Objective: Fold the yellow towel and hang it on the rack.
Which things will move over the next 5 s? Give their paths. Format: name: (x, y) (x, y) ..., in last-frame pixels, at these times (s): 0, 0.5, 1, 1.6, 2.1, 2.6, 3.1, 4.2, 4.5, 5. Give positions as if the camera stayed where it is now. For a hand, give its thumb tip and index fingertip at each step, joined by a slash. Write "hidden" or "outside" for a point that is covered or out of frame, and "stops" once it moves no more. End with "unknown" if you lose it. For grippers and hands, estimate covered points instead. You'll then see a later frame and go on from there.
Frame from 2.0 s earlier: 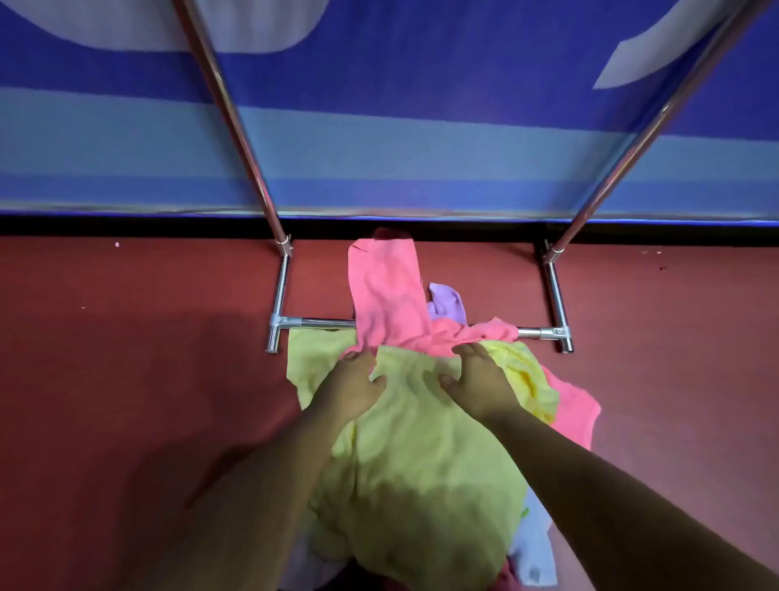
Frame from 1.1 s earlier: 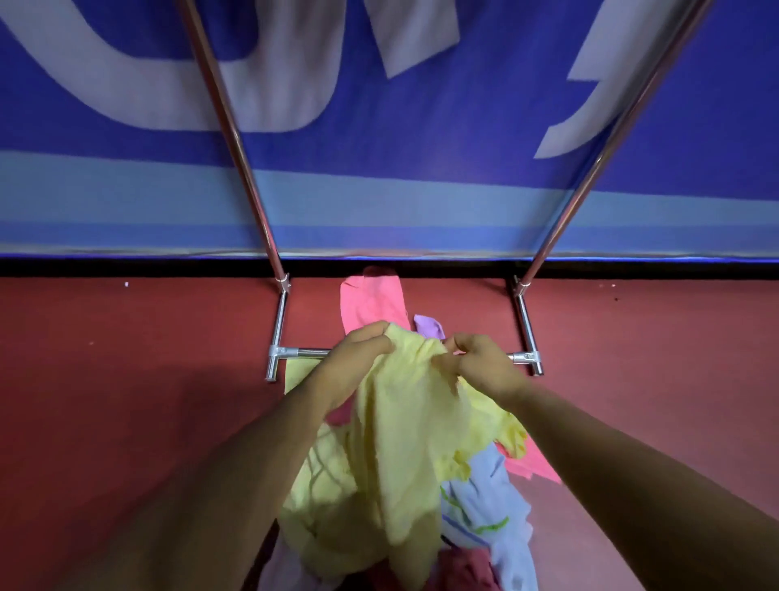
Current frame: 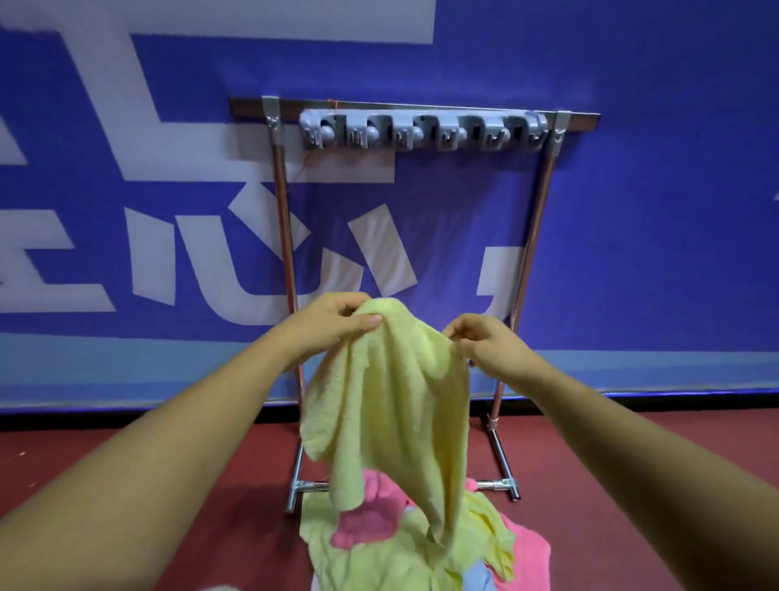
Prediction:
yellow towel: (392, 402) (365, 407) (363, 401) (370, 398) (396, 390) (407, 382) (389, 385) (442, 320) (427, 320) (458, 344)
left hand: (381, 321)/(377, 330) (341, 352)/(324, 351) (349, 261)/(367, 251) (367, 315)/(355, 316) (313, 313)/(300, 324) (383, 245)/(403, 232) (418, 236)/(413, 245) (389, 175)/(392, 159) (385, 161)/(388, 169) (421, 209)/(453, 193)
right hand: (455, 343)/(445, 343) (420, 289)/(418, 298) (418, 326)/(416, 323) (433, 235)/(438, 249) (500, 221)/(503, 229) (475, 221)/(475, 209) (425, 241)/(427, 249) (524, 147)/(522, 162) (518, 164)/(522, 157) (518, 173)/(521, 173)

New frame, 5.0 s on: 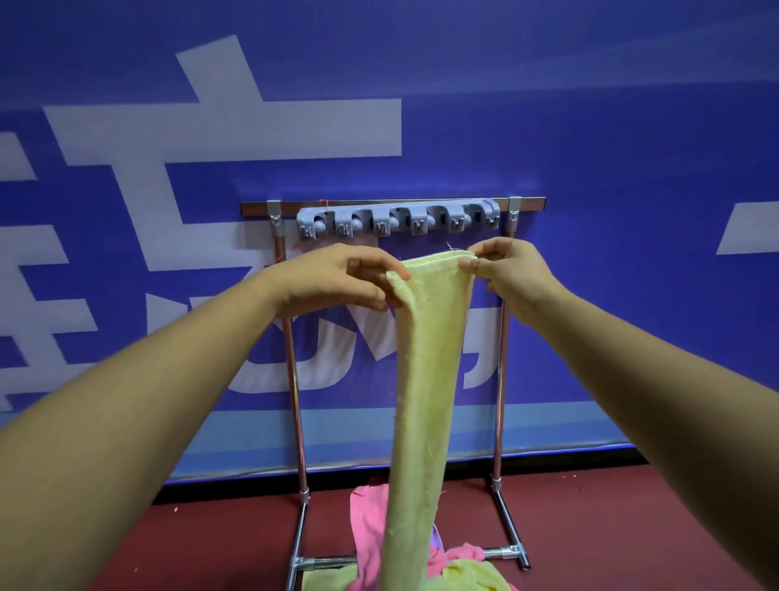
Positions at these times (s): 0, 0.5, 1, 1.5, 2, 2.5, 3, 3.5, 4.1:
yellow towel: (424, 402) (412, 408) (409, 420) (418, 403) (415, 395) (409, 409) (418, 427) (426, 437) (422, 416)
left hand: (383, 298)/(407, 284) (425, 265)/(421, 265) (408, 281)/(391, 294) (412, 255)/(405, 255) (435, 274)/(424, 271) (411, 263)/(404, 263) (420, 339)/(417, 340) (399, 297)/(404, 291) (422, 352)/(422, 347)
right hand: (462, 261)/(467, 260) (430, 270)/(433, 264) (429, 273)/(427, 273) (452, 261)/(454, 260) (441, 269)/(443, 263) (416, 320)/(413, 316) (435, 283)/(437, 285) (424, 341)/(412, 346) (436, 299)/(432, 301)

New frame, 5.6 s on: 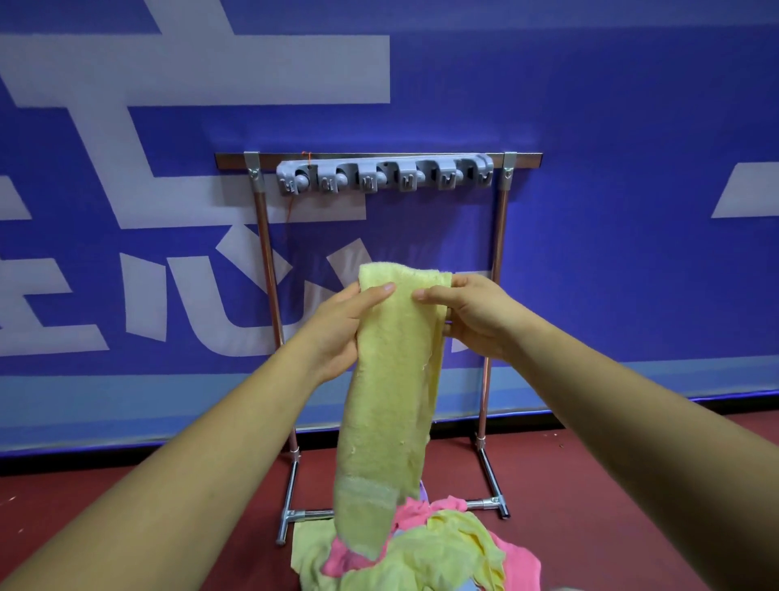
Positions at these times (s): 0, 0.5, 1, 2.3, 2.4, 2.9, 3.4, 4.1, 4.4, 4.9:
yellow towel: (389, 396) (388, 376) (363, 403) (343, 288) (335, 272) (278, 206) (291, 233) (272, 243) (281, 247) (298, 265)
left hand: (394, 290)/(402, 285) (377, 294)/(381, 286) (359, 305)/(356, 299) (319, 263)/(326, 270) (311, 243)/(317, 253) (270, 165)/(277, 173) (277, 189)/(279, 189) (273, 201)/(275, 199) (284, 212)/(278, 208) (306, 356)/(300, 357)
right hand: (413, 300)/(406, 297) (398, 306)/(397, 308) (382, 298)/(378, 292) (335, 265)/(339, 264) (329, 248)/(336, 250) (290, 166)/(304, 168) (308, 171)/(308, 171) (296, 205)/(303, 214) (315, 229)/(315, 235) (364, 356)/(372, 352)

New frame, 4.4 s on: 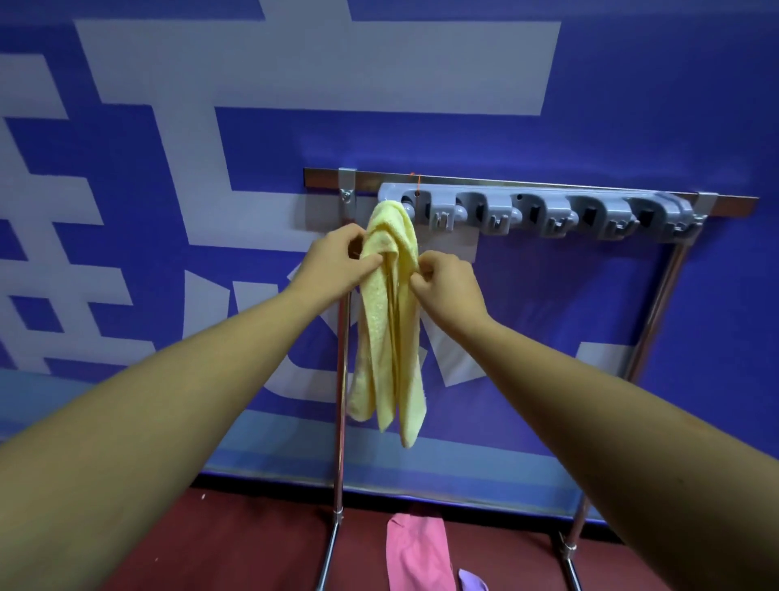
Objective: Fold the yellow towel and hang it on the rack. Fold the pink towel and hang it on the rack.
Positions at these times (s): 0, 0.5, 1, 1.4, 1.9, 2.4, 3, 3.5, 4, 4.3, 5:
pink towel: (419, 554) (419, 554) (419, 554) (419, 554) outside outside outside outside outside outside outside
left hand: (385, 254)/(377, 246) (384, 446)/(375, 446) outside outside outside outside (438, 528)/(436, 534) (482, 514)/(458, 512) (506, 453)/(517, 478) (524, 502)/(522, 491) (517, 469)/(526, 475)
right hand: (420, 278)/(422, 289) (459, 456)/(467, 446) outside outside outside outside (490, 573)/(498, 574) (546, 531)/(549, 536) outside (660, 548)/(638, 541) (669, 558)/(690, 566)

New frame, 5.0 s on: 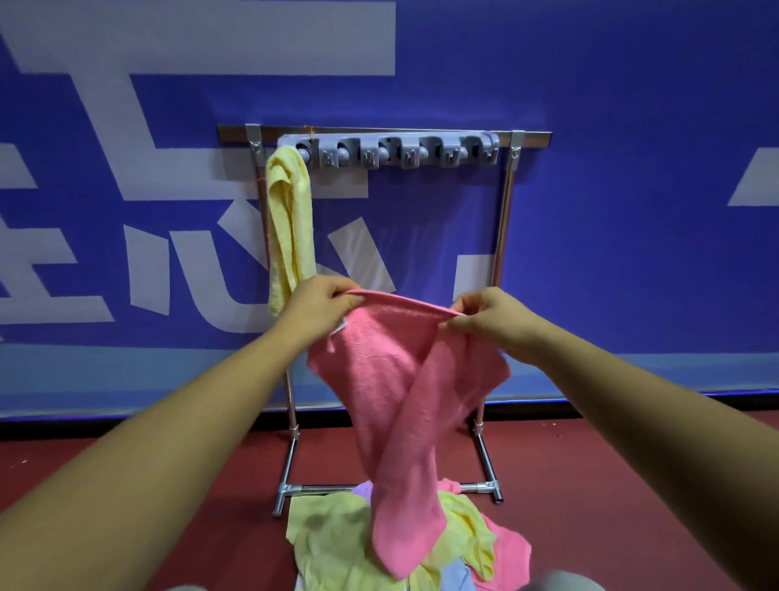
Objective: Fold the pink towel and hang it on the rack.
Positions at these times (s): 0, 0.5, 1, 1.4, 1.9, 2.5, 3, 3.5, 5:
pink towel: (408, 402) (401, 397) (403, 370) (383, 387) (366, 385) (398, 348) (387, 347) (390, 368) (367, 376)
left hand: (361, 295)/(367, 298) (325, 287)/(326, 287) (344, 228)/(347, 223) (384, 240)/(381, 248) (383, 234)/(377, 245) (335, 193)/(339, 200) (331, 213)/(339, 199) (354, 226)/(371, 211) (379, 238)/(362, 243)
right hand: (443, 328)/(451, 328) (503, 291)/(495, 300) (486, 236)/(490, 244) (427, 238)/(422, 232) (397, 246)/(396, 254) (442, 203)/(438, 208) (444, 209)/(457, 212) (441, 202)/(443, 199) (397, 222)/(396, 218)

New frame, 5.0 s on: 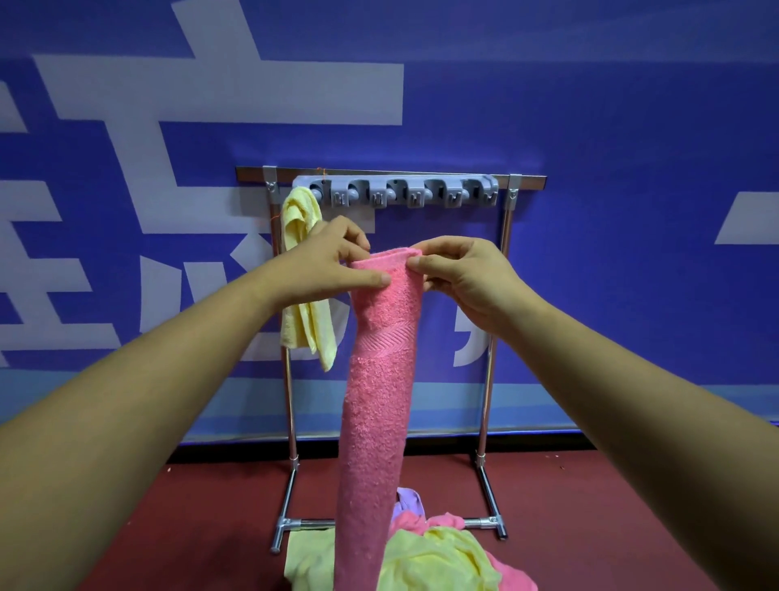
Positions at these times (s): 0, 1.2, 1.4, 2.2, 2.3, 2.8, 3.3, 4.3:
pink towel: (377, 408) (392, 377) (402, 404) (385, 410) (387, 410) (408, 421) (375, 442) (386, 435)
left hand: (393, 280)/(376, 284) (388, 253)/(390, 264) (397, 324)/(400, 318) (371, 298)/(374, 290) (364, 300)/(368, 297) (387, 340)/(394, 331) (369, 315)/(377, 308) (388, 364)/(393, 357)
right hand: (408, 265)/(407, 260) (403, 288)/(399, 284) (414, 269)/(416, 266) (396, 344)/(395, 340) (394, 331)/(401, 329) (413, 312)/(414, 318) (404, 355)/(398, 352) (421, 343)/(423, 336)

